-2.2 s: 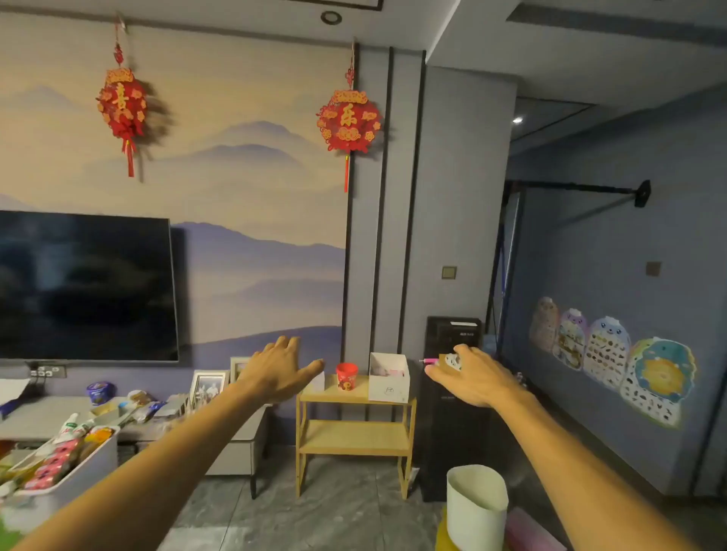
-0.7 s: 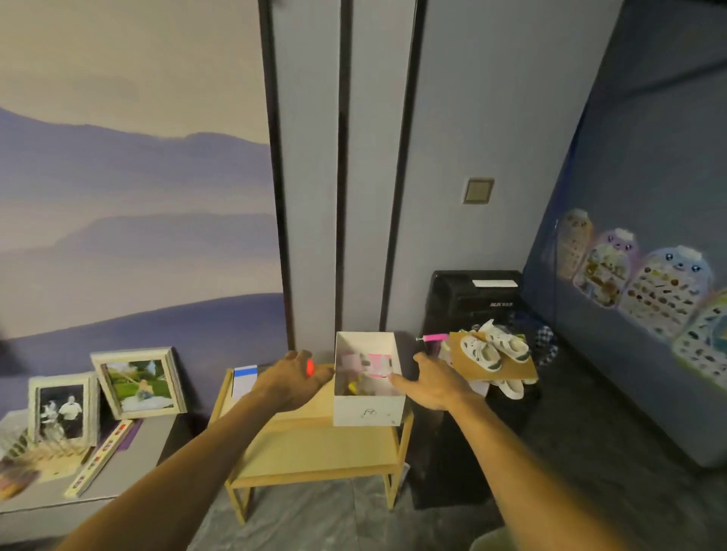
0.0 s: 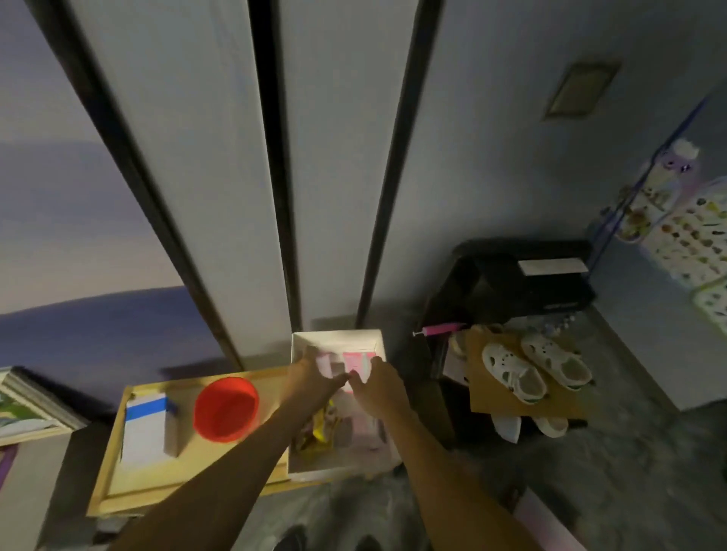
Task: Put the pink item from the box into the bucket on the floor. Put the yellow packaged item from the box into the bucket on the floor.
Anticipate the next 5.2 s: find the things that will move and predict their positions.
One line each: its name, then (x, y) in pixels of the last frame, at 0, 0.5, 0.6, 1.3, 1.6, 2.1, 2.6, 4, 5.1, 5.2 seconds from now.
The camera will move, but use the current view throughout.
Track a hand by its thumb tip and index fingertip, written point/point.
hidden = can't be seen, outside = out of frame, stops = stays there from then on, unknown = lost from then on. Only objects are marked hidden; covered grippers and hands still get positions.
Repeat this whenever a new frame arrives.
pink packet: (329, 365) (318, 368) (321, 364) (357, 332) (466, 409) outside outside hidden hidden hidden
pink packet: (359, 365) (373, 359) (376, 357) (405, 345) (517, 444) outside outside hidden hidden hidden
left hand: (350, 374)/(320, 350) (332, 369)/(305, 360) unknown

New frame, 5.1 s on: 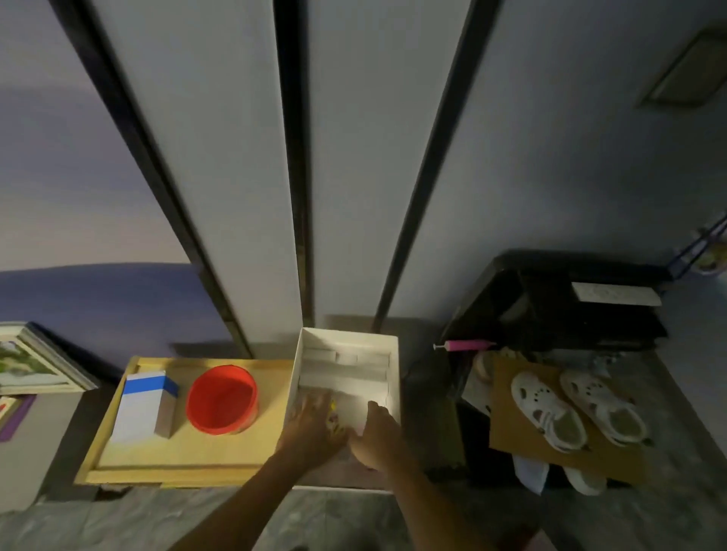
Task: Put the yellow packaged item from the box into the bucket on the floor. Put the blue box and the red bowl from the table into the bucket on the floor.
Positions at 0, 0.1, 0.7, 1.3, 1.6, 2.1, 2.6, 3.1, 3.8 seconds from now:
yellow snack packets: (332, 416) (332, 416) (332, 398) (446, 372) (630, 537) outside outside outside outside
small pink packet: (362, 441) (362, 441) (360, 409) (490, 427) outside outside outside outside hidden
left hand: (356, 428)/(333, 390) (353, 425)/(327, 398) (329, 410)/(330, 390) (436, 408)/(442, 372) outside/(650, 531) outside outside outside outside
right hand: (348, 427)/(367, 404) (346, 435)/(360, 420) (352, 414)/(356, 400) (476, 428)/(492, 401) outside outside outside outside outside

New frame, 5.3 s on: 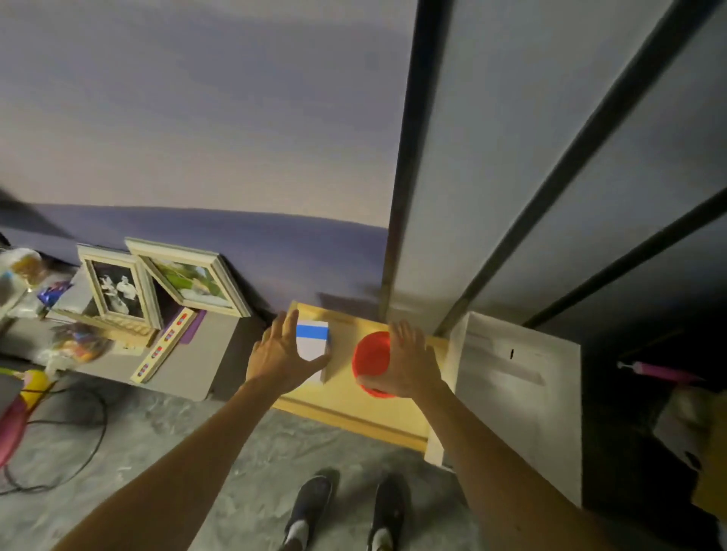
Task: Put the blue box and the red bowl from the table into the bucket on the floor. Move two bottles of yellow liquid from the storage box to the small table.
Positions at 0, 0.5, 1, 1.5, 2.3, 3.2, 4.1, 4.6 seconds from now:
blue and white box: (311, 344) (312, 343) (347, 291) outside outside outside hidden hidden
red plastic bowl: (377, 364) (367, 360) (423, 329) outside outside outside hidden hidden
left hand: (334, 353)/(294, 306) (322, 377)/(303, 326) (357, 329)/(337, 265) outside/(709, 533) outside outside unknown
right hand: (354, 379)/(392, 321) (343, 390)/(384, 329) (379, 353)/(463, 292) outside outside outside unknown

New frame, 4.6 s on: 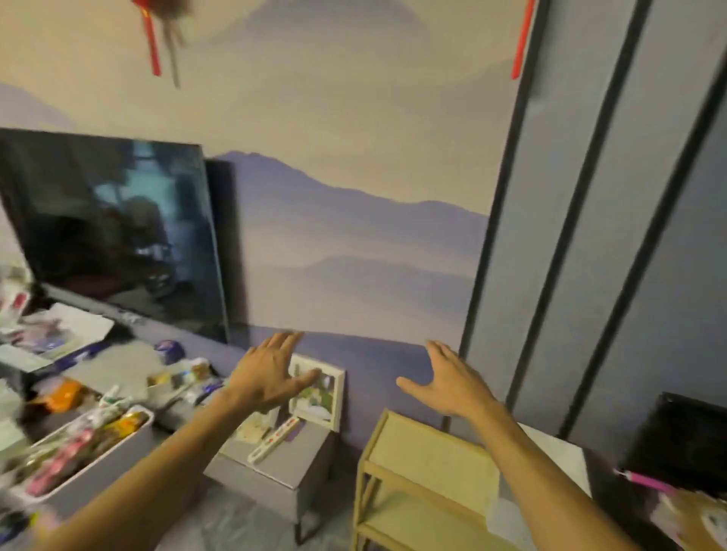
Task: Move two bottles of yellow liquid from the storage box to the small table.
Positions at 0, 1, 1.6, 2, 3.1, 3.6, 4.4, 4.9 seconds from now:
bottle of yellow drink: hidden hidden (14, 464) (14, 464) outside (39, 302) (265, 353) (369, 367)
bottle of yellow drink: hidden hidden (10, 459) (10, 459) (17, 376) (88, 300) (306, 373) (395, 383)
left hand: (322, 367)/(303, 329) outside outside (10, 450)/outside outside (52, 300)/(50, 298) (283, 354)/(285, 340) (382, 371)/(376, 362)
right hand: (397, 376)/(430, 335) (59, 370)/(89, 345) (9, 394)/(20, 379) outside/(2, 447) (4, 380)/(13, 374) (81, 300)/(98, 296) (305, 365)/(323, 363) (394, 379)/(407, 385)

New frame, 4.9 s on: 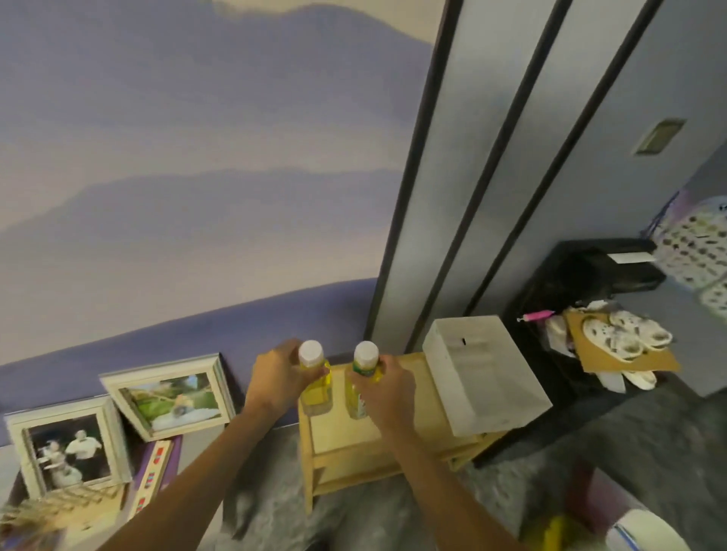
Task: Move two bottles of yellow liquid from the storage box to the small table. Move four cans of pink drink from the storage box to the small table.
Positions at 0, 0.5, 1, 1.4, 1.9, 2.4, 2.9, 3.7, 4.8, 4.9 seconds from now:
bottle of yellow drink: (315, 379) (324, 357) stops
bottle of yellow drink: (362, 381) (350, 356) (345, 358) stops
left hand: (328, 368)/(309, 354) (334, 360)/(322, 345) (332, 364)/(319, 350) (327, 365)/(308, 341) (276, 343)/(236, 311) outside unknown
right hand: (352, 369)/(370, 367) (336, 358)/(355, 355) (333, 356)/(350, 353) (338, 364)/(356, 345) (339, 328)/(353, 282) (71, 460)/(97, 339) unknown

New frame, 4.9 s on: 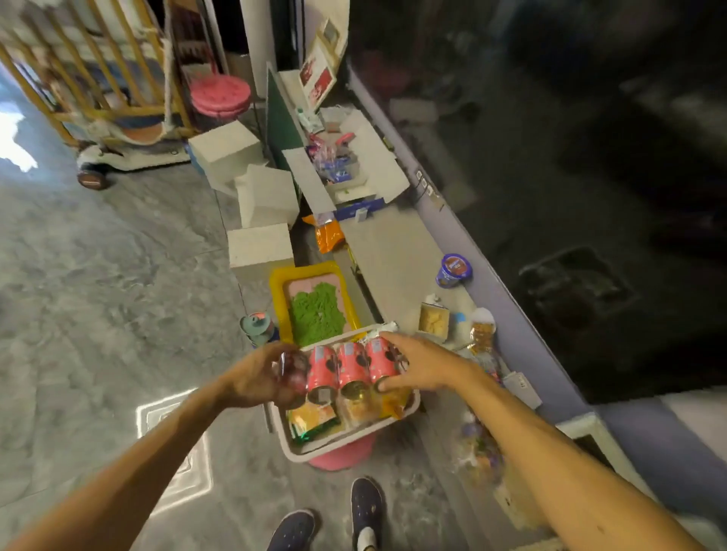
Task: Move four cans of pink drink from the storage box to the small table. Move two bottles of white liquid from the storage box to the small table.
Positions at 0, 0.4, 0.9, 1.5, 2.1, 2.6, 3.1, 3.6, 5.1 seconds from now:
four-pack of pink cans: (338, 368) (469, 445) hidden hidden outside outside outside outside hidden
left hand: (290, 407)/(299, 359) (402, 392)/(420, 361) outside unknown
right hand: (379, 388)/(374, 335) (514, 519)/(539, 437) unknown

